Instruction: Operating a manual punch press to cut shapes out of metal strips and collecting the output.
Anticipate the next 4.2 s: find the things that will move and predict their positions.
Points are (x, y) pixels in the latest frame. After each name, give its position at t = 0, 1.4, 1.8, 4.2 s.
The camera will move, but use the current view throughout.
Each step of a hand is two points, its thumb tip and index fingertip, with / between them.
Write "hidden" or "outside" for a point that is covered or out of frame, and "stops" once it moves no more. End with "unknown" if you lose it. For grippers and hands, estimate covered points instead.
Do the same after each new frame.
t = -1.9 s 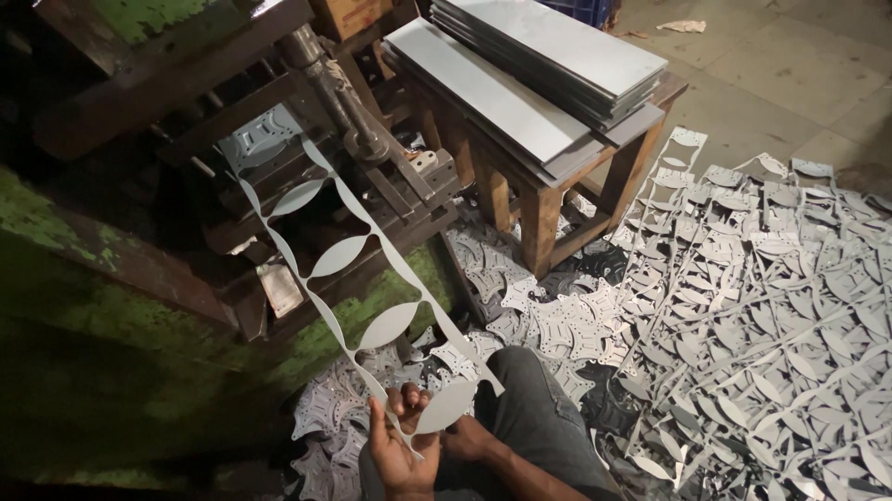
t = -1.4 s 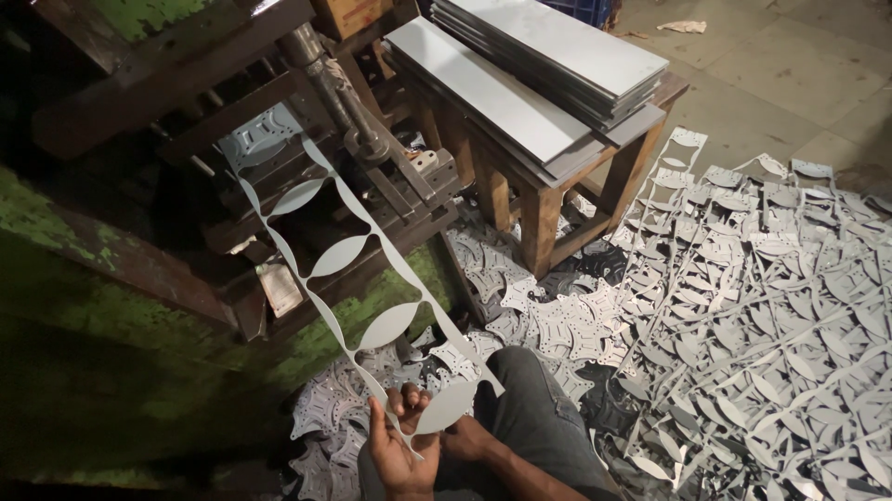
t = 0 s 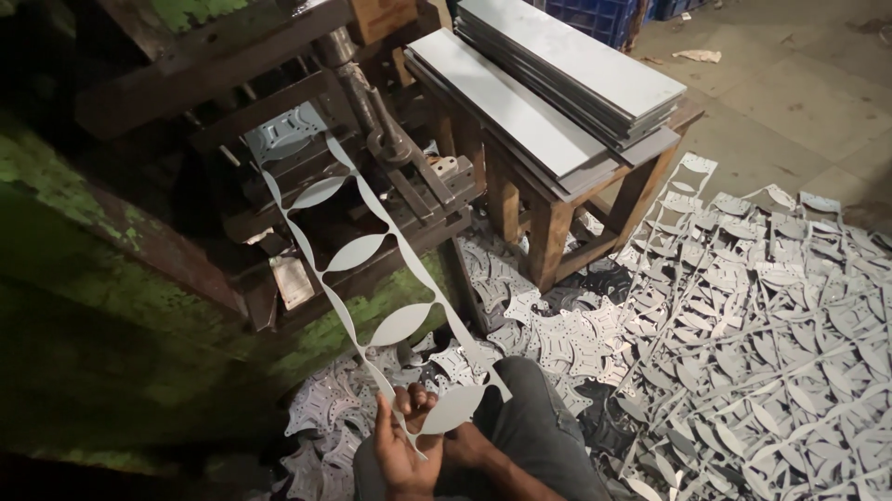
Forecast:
punched metal scrap strip: (357, 255) (357, 250) (355, 245) (340, 261)
left hand: (377, 399)/(403, 413) (380, 394)/(405, 410) (379, 385)/(405, 394) (348, 416)/(367, 426)
right hand: (426, 441)/(421, 418) (421, 440)/(416, 404) (424, 441)/(418, 421) (433, 472)/(442, 484)

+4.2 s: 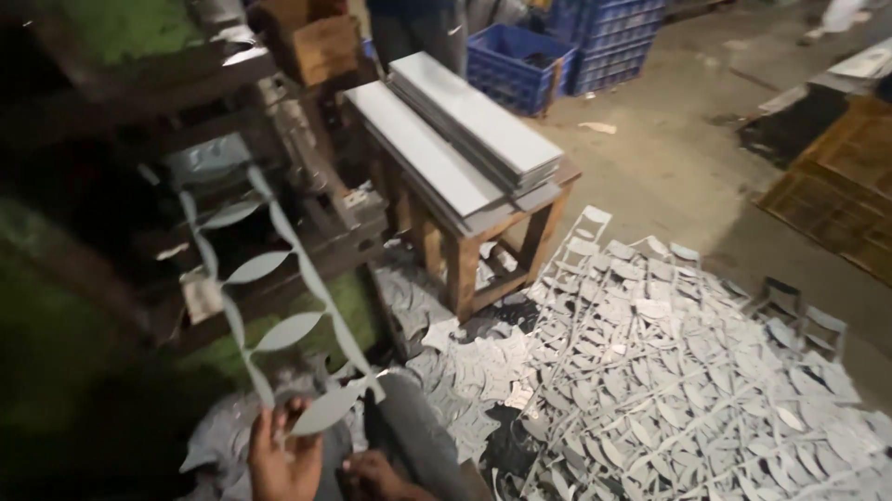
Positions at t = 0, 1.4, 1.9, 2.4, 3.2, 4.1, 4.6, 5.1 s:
punched metal scrap strip: (261, 270) (202, 279) (178, 291) (213, 279) (241, 256) (233, 275) (239, 272) (246, 271)
left hand: (261, 413)/(279, 422) (218, 397)/(233, 402) (205, 409)/(218, 418) (225, 401)/(235, 410) (230, 393)/(248, 404) (230, 412)/(249, 403) (234, 409)/(253, 405) (239, 407)/(258, 411)

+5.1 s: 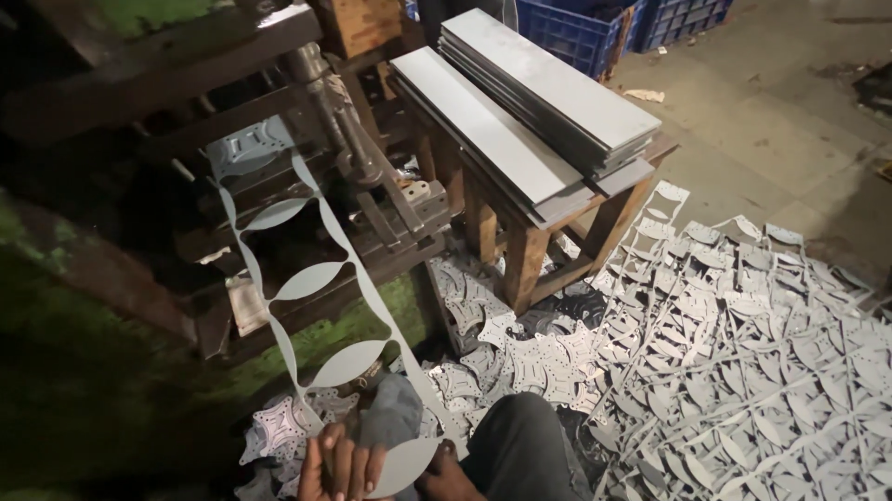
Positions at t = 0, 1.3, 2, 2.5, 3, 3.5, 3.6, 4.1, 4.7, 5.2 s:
punched metal scrap strip: (311, 283) (303, 287) (246, 323) (248, 312) (270, 301) (275, 308) (277, 309) (282, 310) (278, 310) (271, 311)
left hand: (308, 437)/(330, 444) (300, 448)/(318, 457) (289, 470)/(302, 476) (281, 465)/(296, 471) (289, 460)/(306, 467) (296, 465)/(311, 470) (298, 468)/(312, 473) (298, 471)/(314, 476) (298, 472)/(314, 479) (289, 477)/(310, 482)
right hand: (416, 474)/(407, 455) (403, 473)/(394, 461) (371, 447)/(379, 463) outside unknown

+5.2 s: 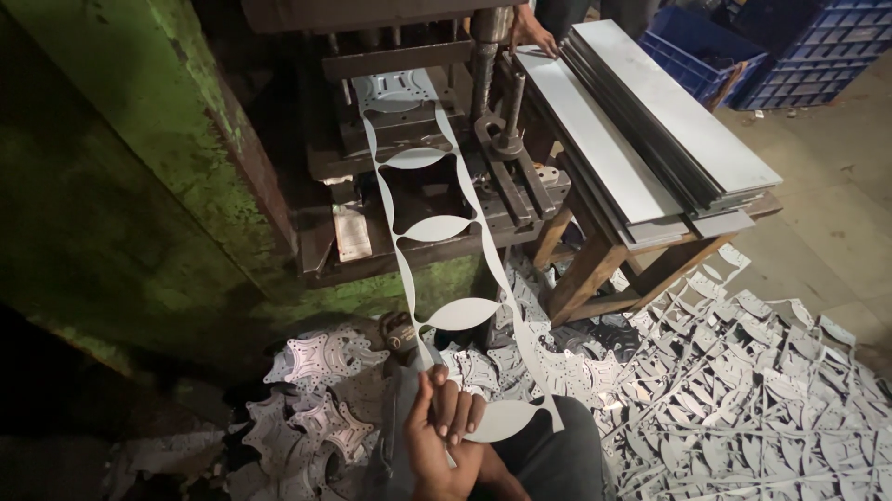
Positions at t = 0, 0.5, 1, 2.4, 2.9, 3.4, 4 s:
punched metal scrap strip: (438, 231) (435, 232) (438, 231) (458, 257) (608, 360) hidden hidden
left hand: (417, 373)/(438, 381) (415, 374)/(439, 380) (421, 373)/(441, 379) (444, 392)/(439, 333) (502, 481)/(516, 471) (517, 497)/(529, 490) (520, 474)/(530, 467)
right hand: (447, 426)/(457, 424) (488, 465)/(464, 421) (459, 410)/(470, 420) (527, 269)/(523, 229) (829, 471)/(811, 445) unknown

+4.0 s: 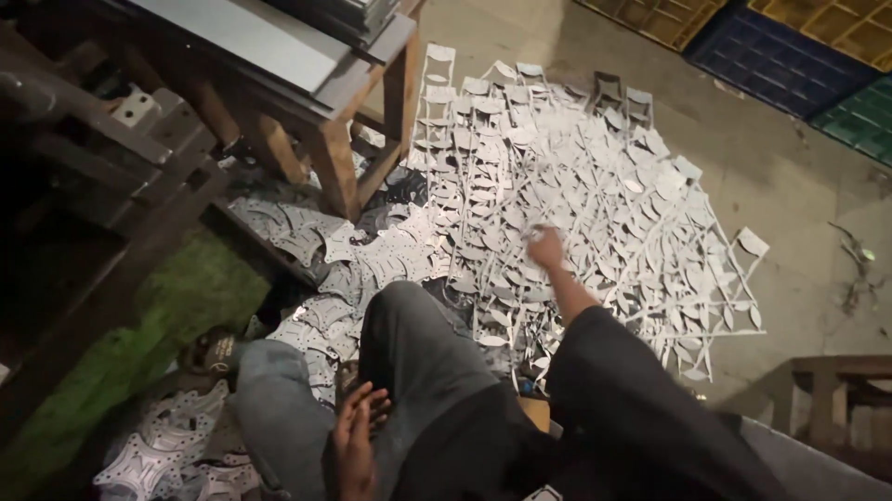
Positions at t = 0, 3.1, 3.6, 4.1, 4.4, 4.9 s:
left hand: (362, 400)/(370, 383) (344, 419)/(349, 394) (349, 417)/(356, 392) (349, 409)/(357, 388) (349, 410)/(356, 386) (342, 407)/(355, 387)

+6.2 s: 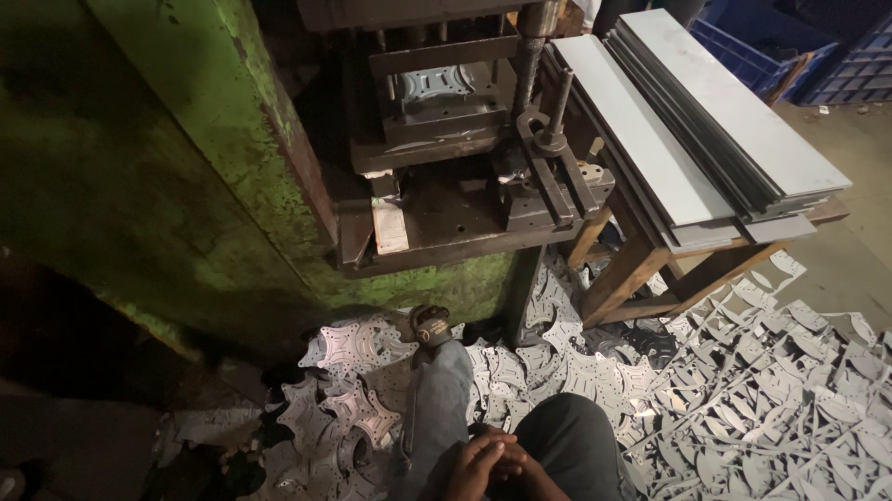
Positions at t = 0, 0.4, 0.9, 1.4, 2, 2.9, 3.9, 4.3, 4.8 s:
left hand: (499, 442)/(513, 439) (498, 442)/(512, 438) (498, 440)/(511, 437) (498, 438)/(512, 436) (499, 435)/(511, 432) (467, 244)/(474, 260) (478, 217)/(463, 232) stops
right hand: (493, 433)/(494, 448) (494, 433)/(498, 451) (499, 433)/(506, 446) (495, 430)/(492, 441) (494, 427)/(501, 440) (463, 435)/(452, 428) (465, 446)/(454, 430) stops

